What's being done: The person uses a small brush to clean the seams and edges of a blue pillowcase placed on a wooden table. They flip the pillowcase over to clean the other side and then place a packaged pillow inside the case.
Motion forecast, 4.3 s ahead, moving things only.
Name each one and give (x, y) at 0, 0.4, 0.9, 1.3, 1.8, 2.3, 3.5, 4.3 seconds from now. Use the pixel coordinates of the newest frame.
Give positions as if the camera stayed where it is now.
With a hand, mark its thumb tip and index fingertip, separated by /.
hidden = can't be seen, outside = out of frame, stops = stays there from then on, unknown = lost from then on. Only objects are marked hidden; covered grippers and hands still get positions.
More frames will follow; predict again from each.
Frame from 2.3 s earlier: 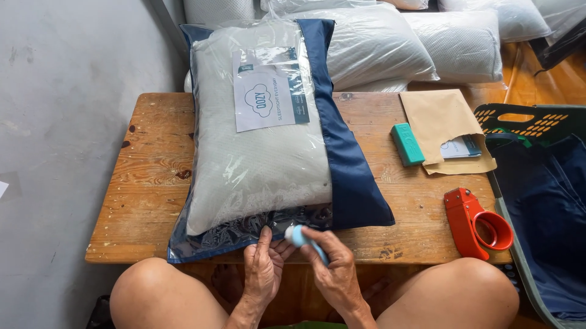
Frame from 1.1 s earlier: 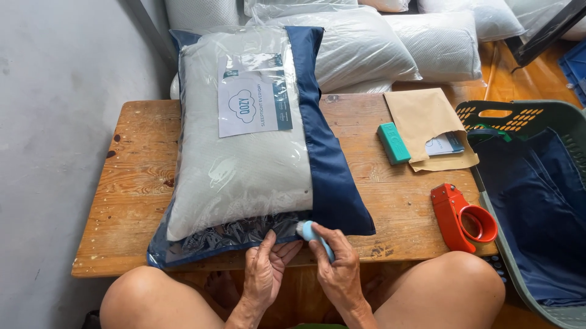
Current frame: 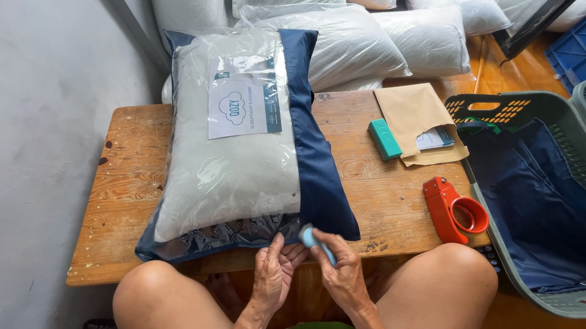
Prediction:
small light blue brush: (316, 243) (313, 264) (318, 263) (343, 246) (341, 256) (362, 249) (343, 251) (279, 210)
pillow in navy and clear carry bag: (244, 146) (245, 146) (246, 149) (244, 146) (244, 147) (244, 147) (235, 148) (233, 139)
left hand: (279, 235)/(298, 241) (279, 233)/(302, 245) (303, 232)/(313, 246) (299, 233)/(315, 240) (322, 233)/(337, 244) (318, 236)/(332, 242) (275, 253)/(285, 253) (194, 183)/(146, 182)
right hand: (313, 252)/(311, 236) (316, 264)/(310, 248) (320, 266)/(316, 249) (336, 255)/(335, 239) (338, 264)/(335, 249) (354, 259)/(354, 241) (348, 258)/(342, 242) (281, 219)/(280, 216)

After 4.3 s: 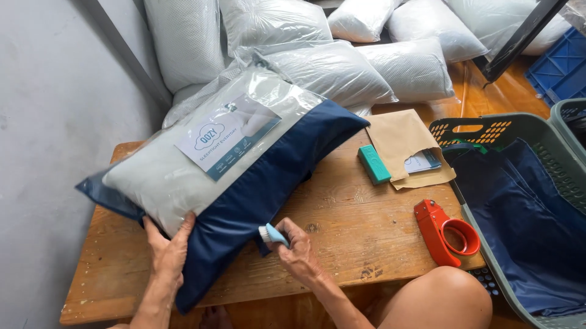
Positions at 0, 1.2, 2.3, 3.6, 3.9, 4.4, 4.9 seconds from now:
small light blue brush: (274, 236) (404, 160) (300, 307) (253, 238) (257, 239) (258, 253) (275, 260)
pillow in navy and clear carry bag: (229, 169) (250, 154) (258, 161) stops
small teal box: (374, 164) (398, 148) stops
left hand: (191, 213)/(145, 214) (178, 184)/(163, 175) (248, 247)/(254, 244) (261, 254)/(260, 264) (244, 244)/(247, 237) (246, 243)/(257, 224) (265, 244)/(265, 231)
right hand: (276, 245)/(274, 242) (407, 163)/(411, 155) (316, 310)/(305, 303) (255, 239)/(252, 231) (253, 240)/(252, 235) (260, 258)/(261, 255) (274, 262)/(274, 256)

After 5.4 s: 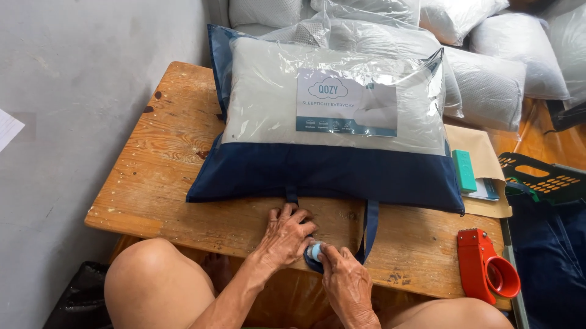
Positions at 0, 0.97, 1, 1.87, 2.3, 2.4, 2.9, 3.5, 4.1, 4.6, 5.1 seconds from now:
small light blue brush: (319, 253) (341, 255) (333, 256) (341, 242) (353, 241) (353, 241) (333, 246) (336, 245) (344, 234) (349, 227) (363, 206)
left hand: (307, 237)/(311, 231) (305, 244)/(298, 247) (305, 244)/(298, 247) (298, 245)/(293, 249) (302, 243)/(303, 240) (321, 239)/(316, 240) (315, 249)/(309, 250) (307, 252)/(305, 253) (294, 262)/(319, 250) (296, 268)/(318, 252) (294, 267)/(316, 253)
right hand: (322, 256)/(323, 248) (341, 259)/(345, 246) (333, 261)/(337, 247) (342, 247)/(348, 234) (357, 243)/(359, 236) (357, 244)/(359, 237) (339, 249)/(342, 238) (339, 248)/(342, 237) (345, 236)/(347, 226) (349, 230)/(349, 221) (366, 212)/(362, 210)

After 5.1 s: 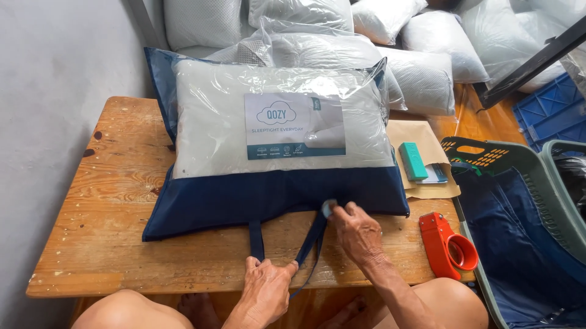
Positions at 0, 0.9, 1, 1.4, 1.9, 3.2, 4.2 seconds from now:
small light blue brush: (331, 211) (322, 285) (332, 273) (345, 218) (304, 136) (324, 180) (311, 151)
left hand: (275, 286)/(295, 266) (295, 304)/(290, 280) (283, 281)/(286, 268) (288, 113)/(284, 115) (286, 106)/(286, 110) (279, 101)/(280, 107) (278, 100)/(278, 108)
right hand: (335, 217)/(331, 216) (326, 275)/(313, 280) (340, 267)/(324, 268) (350, 226)/(347, 209) (309, 141)/(306, 124) (329, 188)/(332, 171) (313, 156)/(315, 137)

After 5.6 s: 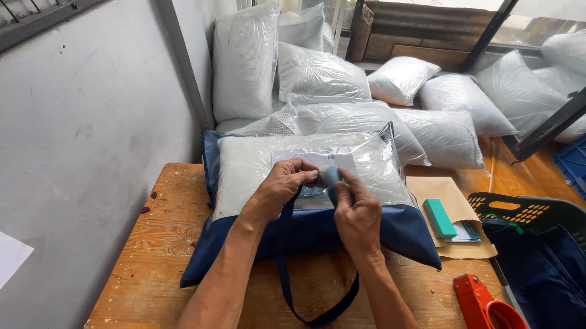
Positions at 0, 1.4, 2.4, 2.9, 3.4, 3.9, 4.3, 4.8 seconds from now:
small light blue brush: (335, 179) (340, 179) (292, 215) (288, 216) (282, 234) (363, 243) (428, 236) (325, 299)
left hand: (319, 170)/(321, 171) (287, 135)/(331, 141) (311, 165)/(313, 151) (308, 163)/(311, 156) (308, 162)/(311, 155) (310, 165)/(312, 157) (322, 227)/(298, 229) (267, 199)/(244, 196)
right hand: (339, 182)/(339, 166) (339, 189)/(337, 170) (295, 211)/(290, 207) (292, 223)/(291, 220) (285, 241)/(283, 238) (364, 248)/(372, 233) (416, 235)/(427, 238) (315, 309)/(328, 311)

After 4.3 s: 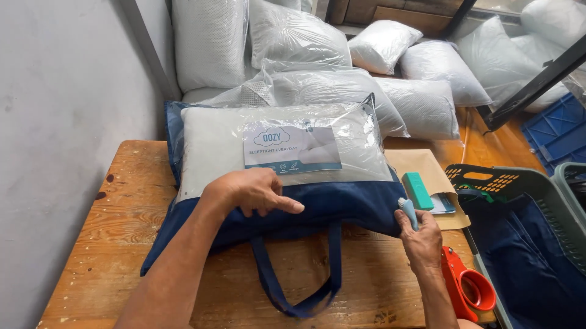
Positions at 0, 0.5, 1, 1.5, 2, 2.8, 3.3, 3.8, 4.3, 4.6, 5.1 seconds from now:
small light blue brush: (408, 213) (303, 282) (319, 294) (303, 314) outside (302, 311) (293, 311) (329, 302) (298, 306) (284, 323) (303, 303)
pillow in navy and clear carry bag: (284, 178) (280, 173) (282, 177) (285, 188) (281, 188) (282, 193) (281, 189) (279, 186) (281, 190) (278, 190) (278, 194)
left hand: (299, 211)/(273, 213) (240, 180)/(213, 176) (278, 305)/(274, 309) (265, 312)/(263, 325) (261, 311)/outside (249, 316)/(251, 325) (252, 319)/(253, 313) (261, 316)/(263, 316) (258, 323)/(276, 318) (255, 326)/(269, 326) (262, 317)/(284, 316)
right hand: (396, 212)/(407, 215) (294, 293)/(307, 294) (312, 299)/(313, 286) (299, 324)/(298, 302) outside/(280, 323) (298, 320)/(299, 299) (287, 323)/(287, 300) (325, 307)/(327, 286) (299, 315)/(298, 294) (288, 328)/(283, 306) (304, 309)/(303, 288)

